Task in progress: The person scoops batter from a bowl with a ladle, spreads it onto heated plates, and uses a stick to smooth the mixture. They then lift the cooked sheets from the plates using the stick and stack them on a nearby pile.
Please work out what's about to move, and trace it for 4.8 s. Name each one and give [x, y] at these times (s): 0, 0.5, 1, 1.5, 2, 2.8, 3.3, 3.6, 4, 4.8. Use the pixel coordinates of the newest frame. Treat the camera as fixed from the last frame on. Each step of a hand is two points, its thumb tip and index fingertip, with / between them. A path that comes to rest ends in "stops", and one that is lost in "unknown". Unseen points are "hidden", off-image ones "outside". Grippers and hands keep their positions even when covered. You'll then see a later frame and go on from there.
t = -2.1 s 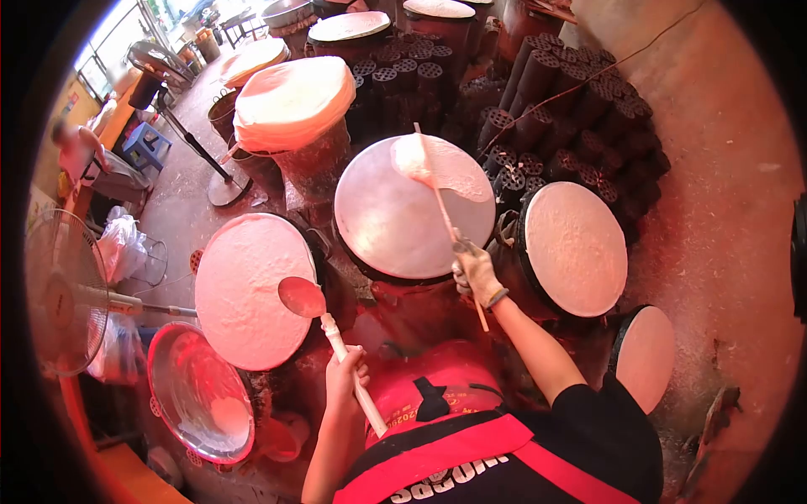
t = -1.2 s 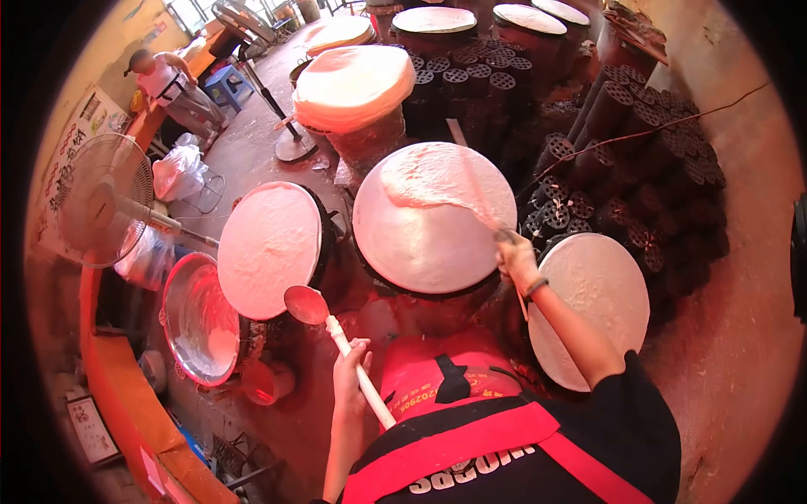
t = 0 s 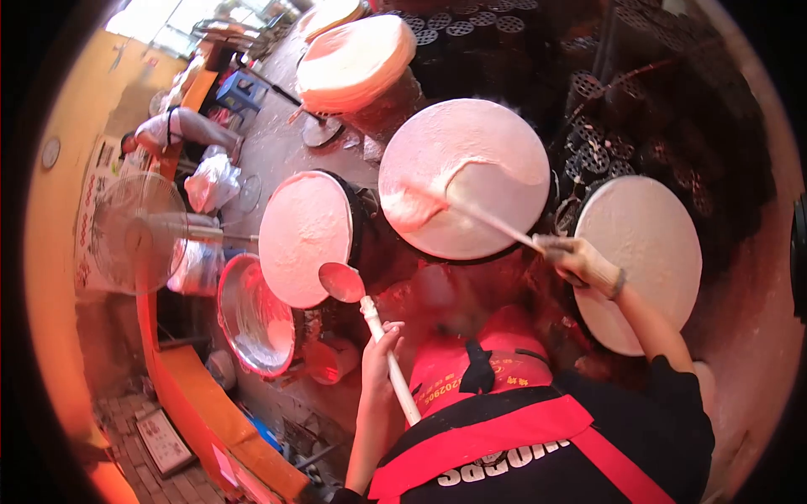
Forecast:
ladle with pale wooden handle: [376, 326] [332, 326] [300, 361] [329, 355] [379, 343] [370, 335] [370, 340] [374, 316] [421, 254] [324, 369]
long flat wooden spreading stick: [502, 228] [486, 298] [397, 263] [424, 278] [498, 273] [483, 234] [466, 247] [469, 273] [468, 285] [406, 227]
left hand: [394, 329]/[397, 323] [345, 340]/[350, 333] [313, 371]/[318, 365] [343, 366]/[346, 353] [397, 356]/[402, 348] [380, 349]/[383, 346] [377, 349]/[378, 348] [383, 320]/[380, 324] [432, 262]/[429, 261] [326, 371]/[333, 367]
right hand: [548, 255]/[537, 245] [488, 334]/[478, 316] [393, 282]/[395, 279] [429, 304]/[434, 289] [512, 299]/[508, 292] [476, 253]/[484, 237] [473, 268]/[478, 254] [475, 303]/[480, 284] [464, 313]/[475, 295] [418, 275]/[421, 269]

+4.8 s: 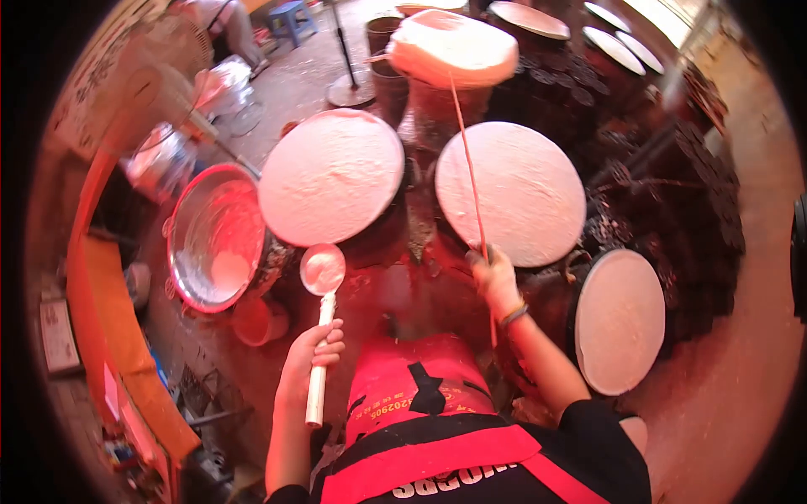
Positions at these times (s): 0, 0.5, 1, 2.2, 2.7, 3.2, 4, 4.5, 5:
ladle with pale wooden handle: [325, 321] [219, 315] [197, 274] [216, 253] [213, 255] [211, 271] [208, 283] [208, 289] [199, 295]
long flat wooden spreading stick: [477, 208] [344, 97] [313, 106] outside [395, 60] [338, 92] [197, 235] [219, 251] [234, 254]
thin round cooked sheet: [330, 176] [330, 176] [351, 188] [457, 42] stops
left hand: [328, 325]/[337, 323] [221, 316]/[228, 313] [197, 275]/[204, 272] [216, 252]/[221, 248] [212, 262]/[222, 255] [210, 269]/[219, 265] [208, 276]/[205, 274] [207, 287]/[206, 289] [196, 295]/[199, 293]
right hand: [470, 256]/[469, 253] [379, 115]/[378, 111] [348, 109]/[358, 106] outside [437, 62]/[436, 50] [371, 82]/[355, 82] [199, 224]/[201, 228] [214, 246]/[232, 247] [241, 244]/[241, 242]

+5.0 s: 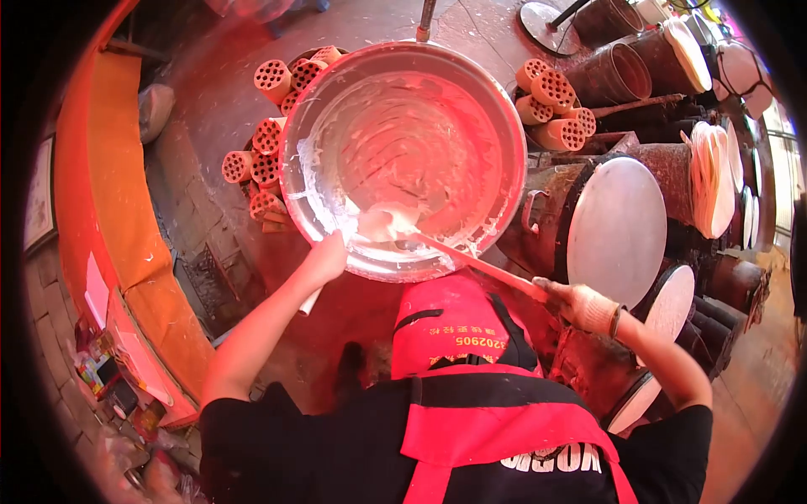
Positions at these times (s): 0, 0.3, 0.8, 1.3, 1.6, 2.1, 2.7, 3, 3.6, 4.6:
ladle with pale wooden handle: [343, 244] [350, 224] [384, 255] [245, 494] [350, 301] [682, 304] [657, 278] [653, 261] [559, 342] [515, 366]
long flat wooden spreading stick: [507, 278] [494, 259] [502, 302] [581, 298] [555, 289] [666, 331] [643, 317] [638, 342] [634, 324] [639, 311]
left hand: [341, 245]/[338, 236] [349, 239]/[343, 231] [386, 261]/[391, 263] [269, 502]/[276, 463] [344, 286]/[357, 309] [681, 311]/[676, 305] [647, 290]/[648, 283] [629, 281]/[631, 277] [564, 344]/[555, 352] [528, 363]/[527, 365]
right hand: [551, 299]/[537, 280] [527, 274]/[506, 255] [546, 334]/[527, 305] [617, 334]/[625, 337] [595, 335]/[596, 329] [637, 380]/[647, 365] [620, 348]/[628, 336] [622, 364]/[626, 347] [622, 340]/[627, 326] [637, 334]/[634, 318]

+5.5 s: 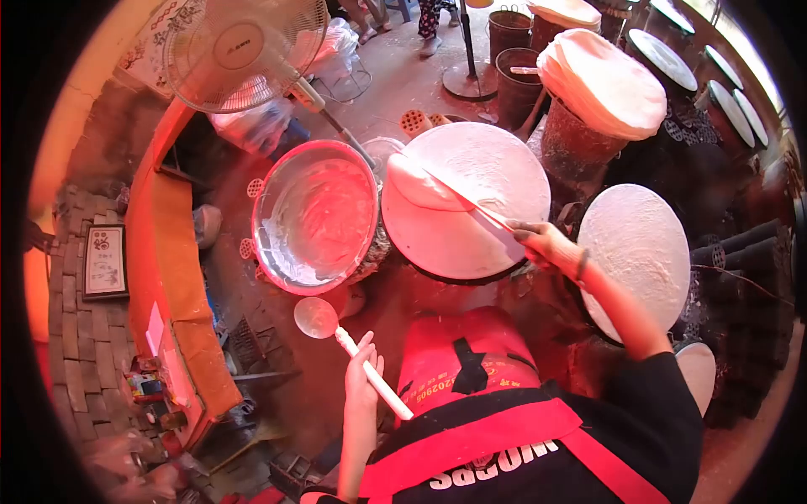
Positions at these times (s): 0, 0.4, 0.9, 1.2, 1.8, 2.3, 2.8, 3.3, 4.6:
ladle with pale wooden handle: [351, 349] [353, 352] [329, 315] [284, 341] [288, 345] [304, 348] [348, 347] [381, 342] [369, 299]
long flat wooden spreading stick: [496, 218] [499, 242] [493, 314] [372, 211] [405, 273] [420, 292] [489, 285] [518, 286] [484, 302]
left hand: [370, 346]/[367, 333] [371, 352]/[368, 338] [341, 327]/[345, 312] [297, 350]/[301, 337] [299, 355]/[304, 340] [318, 359]/[323, 344] [367, 359]/[371, 344] [390, 350]/[395, 345] [373, 297]/[379, 303]
right hand: [518, 234]/[508, 224] [543, 270]/[533, 263] [501, 358]/[501, 344] [363, 231]/[365, 226] [397, 286]/[410, 277] [417, 313]/[425, 301] [494, 314]/[497, 295] [514, 293]/[518, 281] [483, 336]/[491, 323]

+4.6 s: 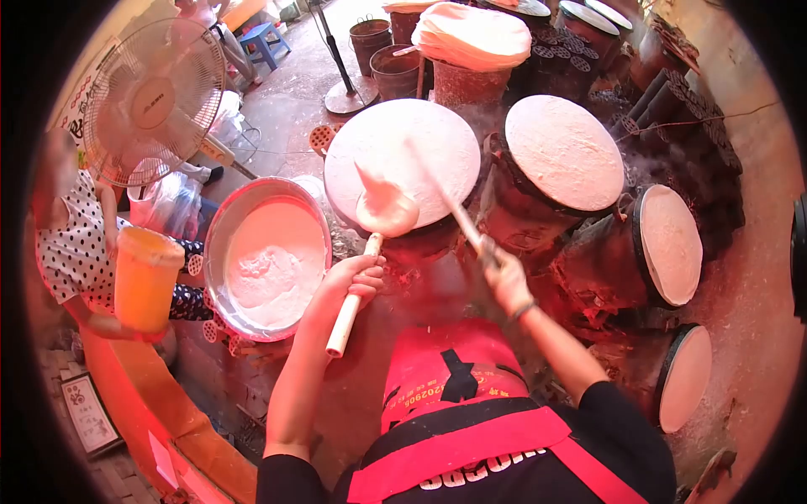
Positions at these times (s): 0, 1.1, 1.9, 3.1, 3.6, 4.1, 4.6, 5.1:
ladle with pale wooden handle: [368, 258] [462, 163] [511, 111] [338, 72] [424, 47] [675, 105] [728, 248] [713, 250]
long flat wooden spreading stick: [467, 227] [623, 175] [709, 165] [530, 46] [556, 52] [694, 289] [725, 295] [684, 309]
thin round cooked sheet: [670, 244] [670, 244] [693, 235] [475, 29] [485, 32] stops
left hand: [371, 253]/[379, 257] [457, 162]/[468, 171] [524, 126]/[517, 132] [328, 75]/[344, 81] [421, 43]/[433, 61] [669, 97]/[669, 102] [735, 255]/[732, 248] [717, 252]/[711, 249]
right hand: [482, 255]/[482, 244] [636, 222]/[638, 220] [697, 209]/[695, 215] [510, 50]/[508, 50] [546, 77]/[547, 75] [681, 328]/[665, 322] [717, 315]/[723, 304] [669, 322]/[676, 318]

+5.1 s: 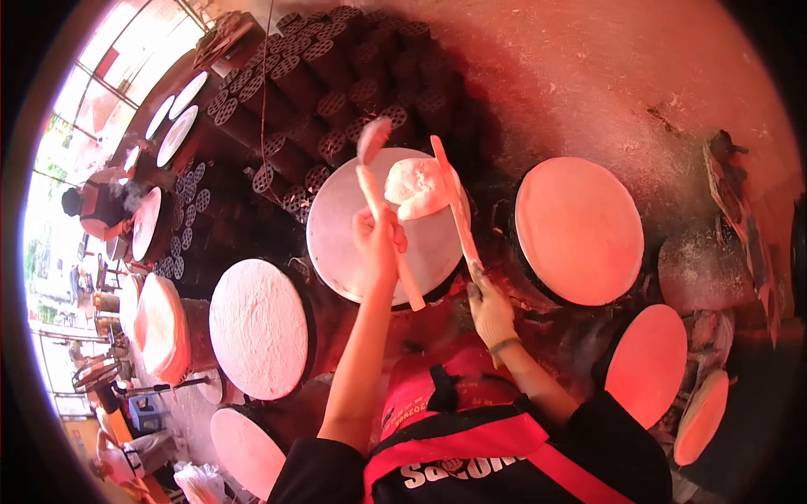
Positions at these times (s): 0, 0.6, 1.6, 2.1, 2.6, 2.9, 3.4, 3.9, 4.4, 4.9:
ladle with pale wooden handle: [381, 212] [311, 347] [340, 373] [368, 392] [379, 408] [371, 383] [331, 408] [313, 460] [321, 454] [349, 428]
long flat wooden spreading stick: [469, 246] [411, 246] [454, 210] [438, 201] [430, 214] [481, 246] [444, 314] [344, 306] [351, 335] [409, 338]
left hand: [386, 205]/[382, 211] [329, 350]/[327, 363] [361, 366]/[364, 367] [385, 380]/[387, 379] [405, 399]/[393, 389] [397, 384]/[386, 371] [353, 419]/[350, 402] [331, 464]/[321, 450] [343, 459]/[338, 442] [376, 437]/[368, 418]
right hand: [471, 286]/[473, 266] [403, 259]/[410, 243] [457, 231]/[454, 223] [455, 211]/[454, 214] [440, 209]/[438, 214] [507, 257]/[494, 254] [456, 358]/[440, 347] [348, 320]/[345, 316] [360, 346]/[357, 341] [428, 350]/[423, 347]

